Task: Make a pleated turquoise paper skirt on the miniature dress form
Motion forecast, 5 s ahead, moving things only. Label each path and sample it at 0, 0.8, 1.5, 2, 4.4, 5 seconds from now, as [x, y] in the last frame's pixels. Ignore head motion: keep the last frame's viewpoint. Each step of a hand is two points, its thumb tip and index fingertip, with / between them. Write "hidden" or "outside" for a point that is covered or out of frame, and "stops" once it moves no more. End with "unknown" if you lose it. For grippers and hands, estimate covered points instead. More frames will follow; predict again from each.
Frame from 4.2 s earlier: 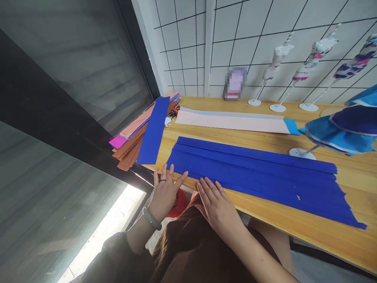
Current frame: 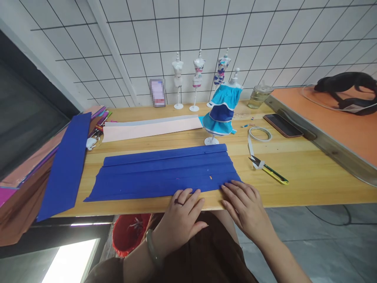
wide creased blue crepe paper sheet: [167, 172] [167, 172] [167, 172] [167, 172] [167, 182] [173, 177]
left hand: [207, 226]/[204, 202] [203, 222]/[203, 203] [196, 212]/[200, 198] [195, 211]/[200, 198] [108, 221]/[105, 193] [157, 163]/[156, 158]
right hand: [225, 200]/[222, 188] [206, 204]/[202, 191] [235, 211]/[229, 198] [233, 212]/[229, 195] unknown

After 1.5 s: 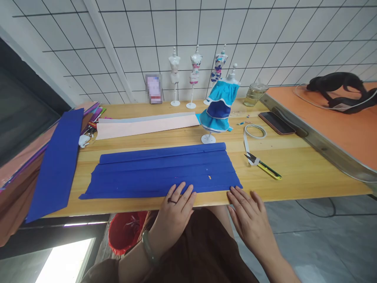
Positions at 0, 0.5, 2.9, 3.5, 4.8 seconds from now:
wide creased blue crepe paper sheet: [165, 171] [165, 171] [169, 178] [171, 174] hidden
left hand: [193, 209]/[197, 194] [192, 207]/[197, 194] [104, 220]/[100, 192] [154, 160]/[153, 155] unknown

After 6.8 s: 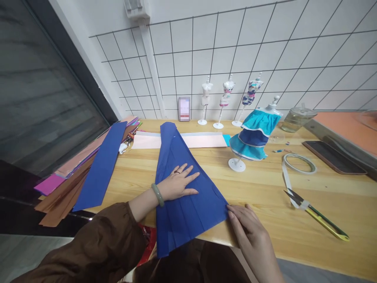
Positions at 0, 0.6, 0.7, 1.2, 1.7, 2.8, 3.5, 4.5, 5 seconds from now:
wide creased blue crepe paper sheet: [184, 186] [182, 185] [182, 184] [183, 176] [181, 175] [182, 177] stops
yellow and green thread snips: [315, 213] [315, 213] [315, 213] [309, 210] [348, 210] [245, 212] [262, 230] [245, 227] [244, 225]
left hand: [198, 194]/[199, 175] [211, 181]/[207, 179] [216, 183]/[211, 181] [223, 192]/[218, 182] [224, 193]/[217, 187] [224, 195]/[218, 191] [225, 194]/[221, 193] stops
right hand: [230, 218]/[225, 213] [232, 216]/[228, 212] [232, 216]/[228, 211] [305, 221]/[302, 209] [345, 215]/[341, 204] [230, 207]/[231, 217] [244, 226]/[245, 235] [239, 218]/[240, 245] [237, 217]/[241, 243]

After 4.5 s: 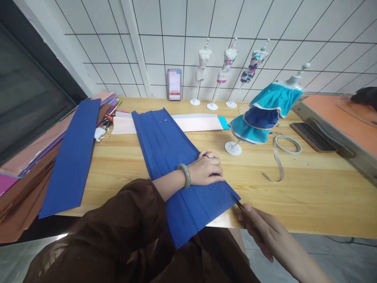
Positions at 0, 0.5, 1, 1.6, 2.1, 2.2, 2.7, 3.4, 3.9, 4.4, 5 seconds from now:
yellow and green thread snips: [242, 208] [240, 206] [239, 205] [235, 200] [233, 196] [233, 196] [232, 196] [237, 199] [240, 209] [234, 197] [230, 195]
left hand: [225, 181]/[220, 179] [225, 181]/[221, 179] [225, 181]/[220, 179] [225, 181]/[221, 179] [225, 179]/[222, 178] [225, 178]/[222, 178] [218, 170]/[214, 172] [219, 169]/[216, 171] [222, 175]/[216, 172] stops
right hand: [242, 204]/[241, 227] [239, 202]/[242, 225] [238, 201]/[241, 223] [234, 196]/[240, 218] [233, 194]/[240, 216] [233, 194]/[240, 216] [233, 195]/[242, 217] [241, 199]/[250, 224] [244, 210]/[254, 235] [236, 201]/[231, 202] [232, 196]/[229, 202]

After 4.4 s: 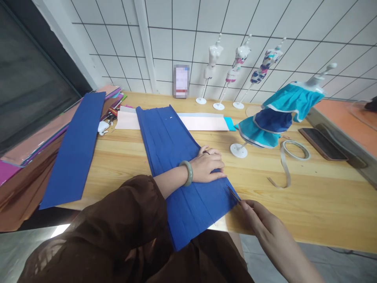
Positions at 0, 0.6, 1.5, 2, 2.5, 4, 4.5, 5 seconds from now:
wide creased blue crepe paper sheet: [181, 164] [180, 164] [180, 163] [181, 163] [180, 163] [180, 166] [180, 172] [180, 183]
yellow and green thread snips: [239, 201] [234, 199] [233, 194] [231, 189] [230, 189] [210, 241] [221, 237] [247, 231]
left hand: [226, 178]/[220, 174] [226, 178]/[220, 175] [223, 170]/[225, 172] [223, 170]/[226, 170] [223, 170]/[226, 170] [221, 171]/[221, 165] [199, 169]/[199, 153] [200, 177]/[200, 157]
right hand: [241, 205]/[234, 206] [237, 200]/[232, 206] [234, 193]/[240, 212] [231, 188]/[240, 207] [231, 188]/[238, 206] [217, 238]/[209, 236] [232, 244]/[218, 232] [250, 236]/[237, 226]

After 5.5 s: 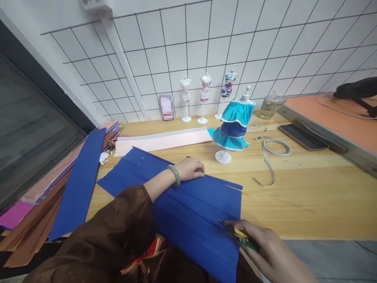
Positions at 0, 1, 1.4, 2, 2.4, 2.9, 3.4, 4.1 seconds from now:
yellow and green thread snips: [239, 235] [229, 186] [224, 183] [221, 181] stops
right hand: [238, 239]/[228, 233] [226, 187]/[235, 194] [222, 183]/[230, 188] [219, 181]/[228, 188] stops

